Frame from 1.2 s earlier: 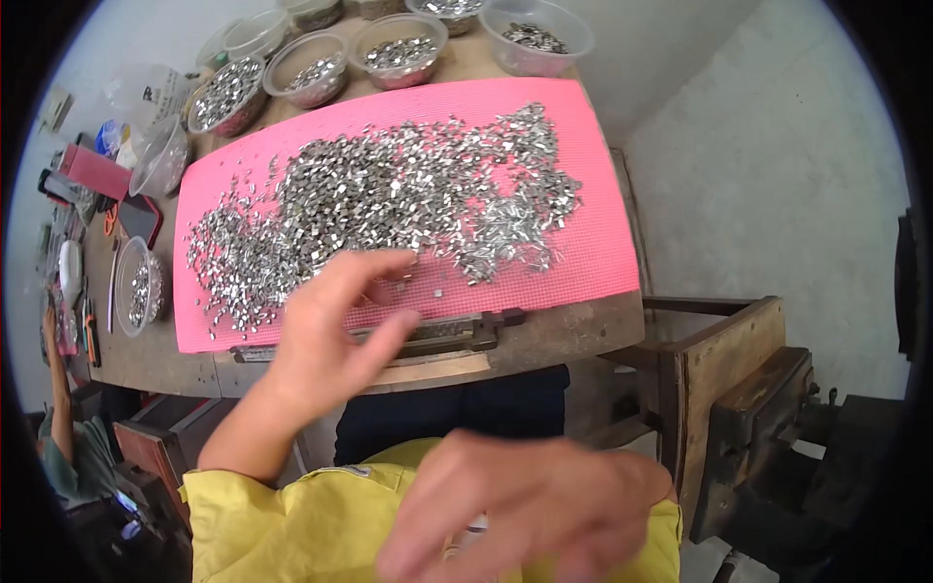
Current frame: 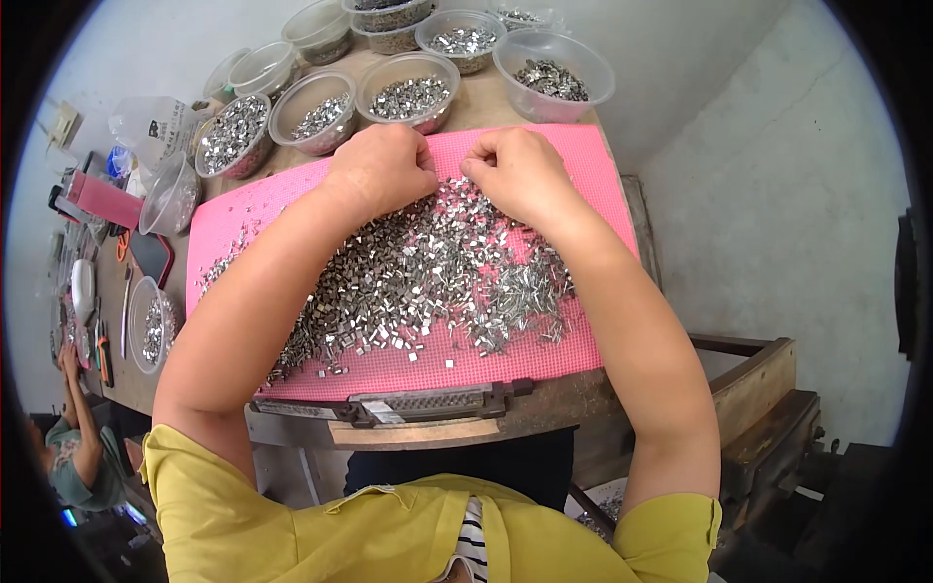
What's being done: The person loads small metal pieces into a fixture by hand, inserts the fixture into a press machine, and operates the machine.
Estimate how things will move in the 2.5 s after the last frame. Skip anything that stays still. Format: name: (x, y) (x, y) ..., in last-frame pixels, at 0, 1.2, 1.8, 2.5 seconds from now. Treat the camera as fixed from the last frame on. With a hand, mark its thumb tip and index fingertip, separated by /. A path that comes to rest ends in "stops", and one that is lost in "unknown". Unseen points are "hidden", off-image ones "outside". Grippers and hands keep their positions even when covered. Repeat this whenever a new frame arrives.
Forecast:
left hand: (429, 181)/(415, 178) (421, 369)/(416, 363) (408, 371)/(411, 366) (411, 364)/(401, 364)
right hand: (465, 167)/(469, 167) (477, 182)/(477, 176) (483, 189)/(489, 184) (611, 342)/(614, 338)

